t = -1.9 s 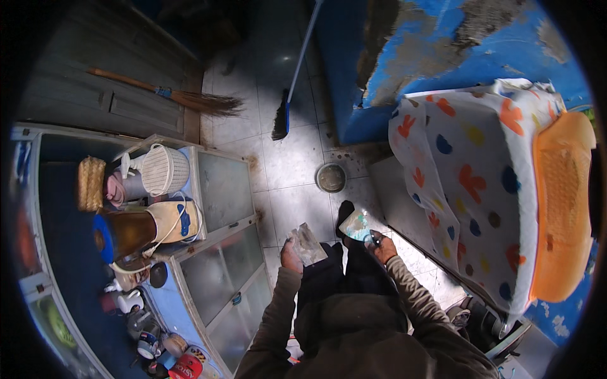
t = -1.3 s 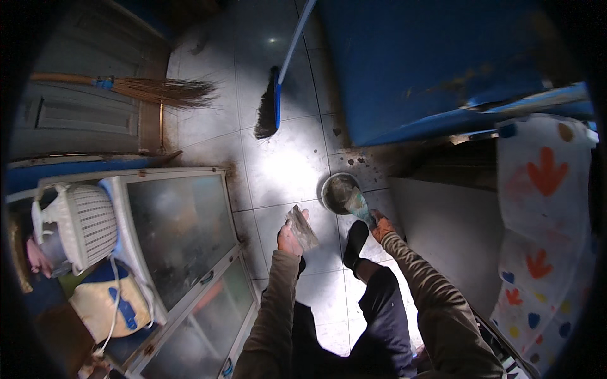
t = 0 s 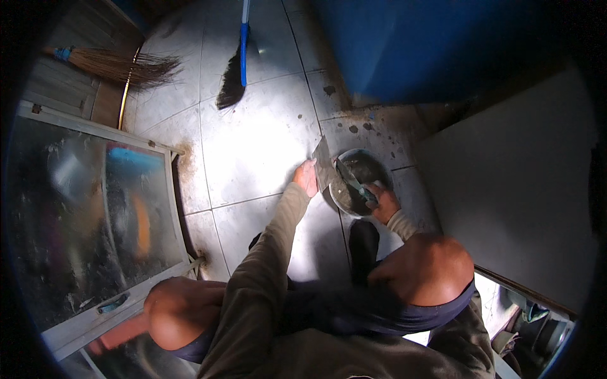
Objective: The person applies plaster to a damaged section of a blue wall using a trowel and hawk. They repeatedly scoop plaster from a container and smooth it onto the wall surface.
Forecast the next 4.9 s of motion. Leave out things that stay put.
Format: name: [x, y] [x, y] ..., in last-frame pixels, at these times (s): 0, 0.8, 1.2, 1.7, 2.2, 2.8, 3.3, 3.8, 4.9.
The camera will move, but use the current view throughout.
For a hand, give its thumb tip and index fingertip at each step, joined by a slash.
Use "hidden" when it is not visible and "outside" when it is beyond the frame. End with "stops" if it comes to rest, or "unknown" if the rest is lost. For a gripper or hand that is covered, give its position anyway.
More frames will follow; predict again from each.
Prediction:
teal-bladed putty knife: [352, 181] [360, 206] [364, 202] [369, 200] [392, 186] [488, 87] hidden hidden hidden
flat metal plaster plate (hawk): [322, 164] [343, 165] [342, 163] [337, 161] [337, 162] [349, 142] hidden hidden hidden
left hand: [312, 159]/[325, 157] [333, 154]/[346, 155] [332, 152]/[343, 151] [326, 152]/[339, 150] [320, 148]/[318, 143] [297, 108]/[300, 112] unknown
right hand: [368, 205]/[362, 185] [380, 207]/[365, 197] [385, 205]/[374, 196] [392, 206]/[384, 200] [412, 196]/[401, 189] [557, 167]/[531, 86] unknown

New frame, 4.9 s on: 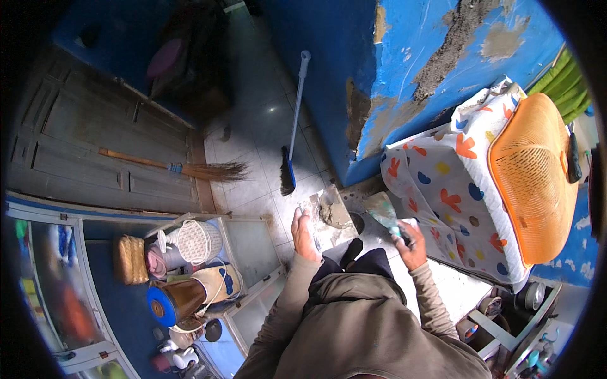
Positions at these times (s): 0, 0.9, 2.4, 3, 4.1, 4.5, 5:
teal-bladed putty knife: [387, 216] [360, 203] [343, 216] [360, 214] [361, 185] [361, 165] [363, 151]
flat metal plaster plate (hawk): [328, 219] [325, 197] [331, 208] [332, 209] [303, 205] [302, 200] [302, 200]
left hand: [306, 213]/[303, 203] [315, 201]/[314, 192] [327, 216]/[323, 205] [328, 219]/[324, 209] [299, 215]/[292, 205] [297, 211]/[291, 202] [297, 210]/[292, 202]
right hand: [396, 237]/[397, 224] [372, 222]/[363, 206] [354, 229]/[348, 224] [366, 221]/[359, 222] [354, 197]/[358, 187] [359, 172]/[362, 167] [372, 157]/[368, 156]

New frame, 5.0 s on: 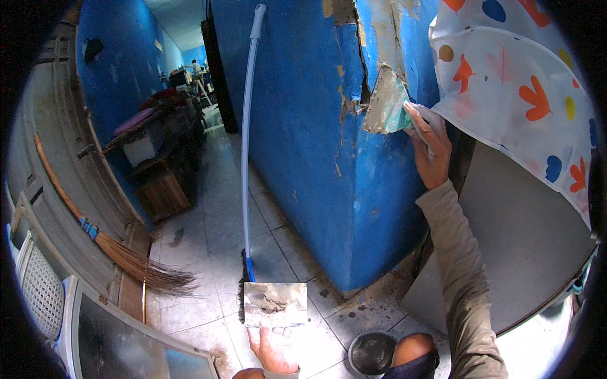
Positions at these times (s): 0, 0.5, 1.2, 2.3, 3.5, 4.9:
teal-bladed putty knife: [395, 109] [381, 102] [405, 126] [411, 135] [398, 124] [398, 117]
right hand: [412, 126]/[408, 107] [411, 116]/[394, 95] [417, 162]/[409, 138] [406, 178]/[411, 146] [396, 166]/[397, 135] [408, 160]/[401, 131]

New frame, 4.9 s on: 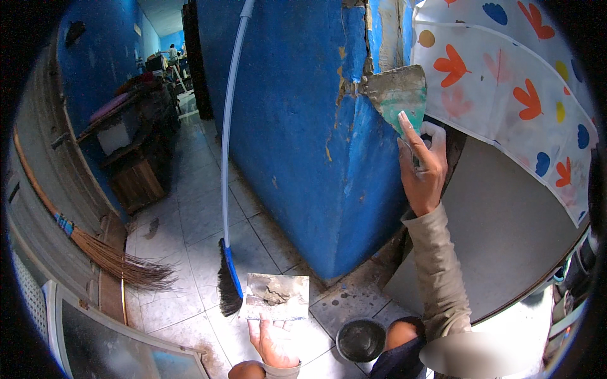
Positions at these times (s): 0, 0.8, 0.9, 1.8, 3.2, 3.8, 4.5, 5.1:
teal-bladed putty knife: [400, 104] [412, 128] [412, 120] [413, 84] [322, 285] [412, 195] [347, 111] [355, 98]
flat metal plaster plate (hawk): [276, 297] [279, 297] [280, 297] [281, 296] [280, 293] [274, 294] [281, 282] [294, 261]
left hand: [265, 319]/[252, 304] [264, 318]/[250, 308] [265, 319]/[252, 307] [267, 317]/[256, 302] [273, 313]/[266, 296] [261, 314]/[258, 299] [266, 296]/[266, 284] [278, 269]/[281, 262]
right hand: [406, 146]/[405, 117] [407, 166]/[412, 136] [409, 163]/[414, 131] [425, 126]/[418, 95] [368, 302]/[333, 287] [429, 243]/[422, 200] [392, 140]/[341, 117] [398, 137]/[341, 106]

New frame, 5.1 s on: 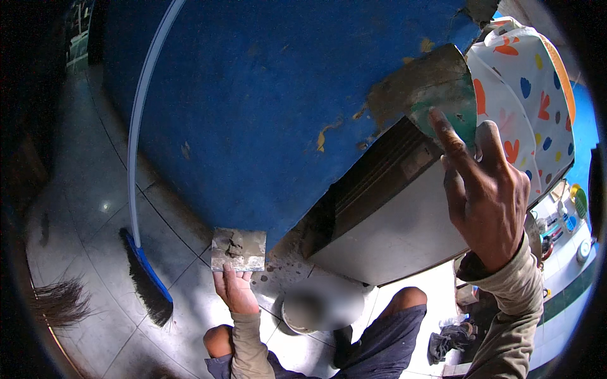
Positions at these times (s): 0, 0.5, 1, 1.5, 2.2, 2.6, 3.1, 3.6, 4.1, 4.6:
teal-bladed putty knife: [441, 107] [466, 137] [390, 174] [343, 266] [355, 259] [372, 201] [424, 183] [386, 133] [379, 157] [392, 183]
flat metal plaster plate (hawk): [238, 250] [238, 249] [229, 256] [259, 265] [245, 269] [240, 273] [246, 277] [246, 277] [239, 278] [239, 280]
left hand: [224, 266]/[219, 253] [224, 264]/[219, 251] [218, 275]/[213, 264] [257, 281]/[247, 259] [224, 273]/[217, 252] [222, 277]/[219, 261] [226, 279]/[226, 264] [228, 280]/[229, 266] [219, 282]/[217, 268] [220, 283]/[218, 266]
right hand: [462, 165]/[440, 117] [480, 200]/[467, 151] [397, 239]/[398, 187] [377, 282]/[362, 246] [375, 284]/[361, 265] [402, 237]/[373, 195] [456, 224]/[426, 193] [418, 175]/[387, 143] [410, 192]/[385, 166] [416, 233]/[397, 209]

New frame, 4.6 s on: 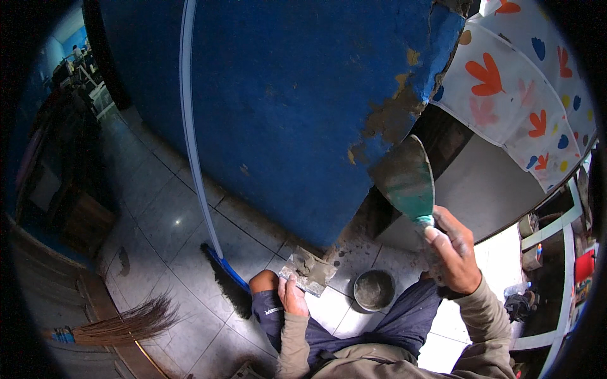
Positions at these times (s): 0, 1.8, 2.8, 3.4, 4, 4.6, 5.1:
teal-bladed putty knife: [410, 188] [403, 223] [417, 175] [430, 134] [392, 157] [401, 127] [385, 150]
flat metal plaster plate (hawk): [308, 272] [329, 267] [321, 273] [325, 273] [322, 273] stops
left hand: [292, 277]/[290, 263] [308, 269]/[307, 254] [306, 272]/[307, 261] stops
right hand: [432, 232]/[419, 209] [433, 239]/[423, 205] [443, 218]/[427, 179] [472, 171]/[447, 136] [436, 186]/[409, 154] [443, 162]/[422, 124] [424, 178]/[403, 147]

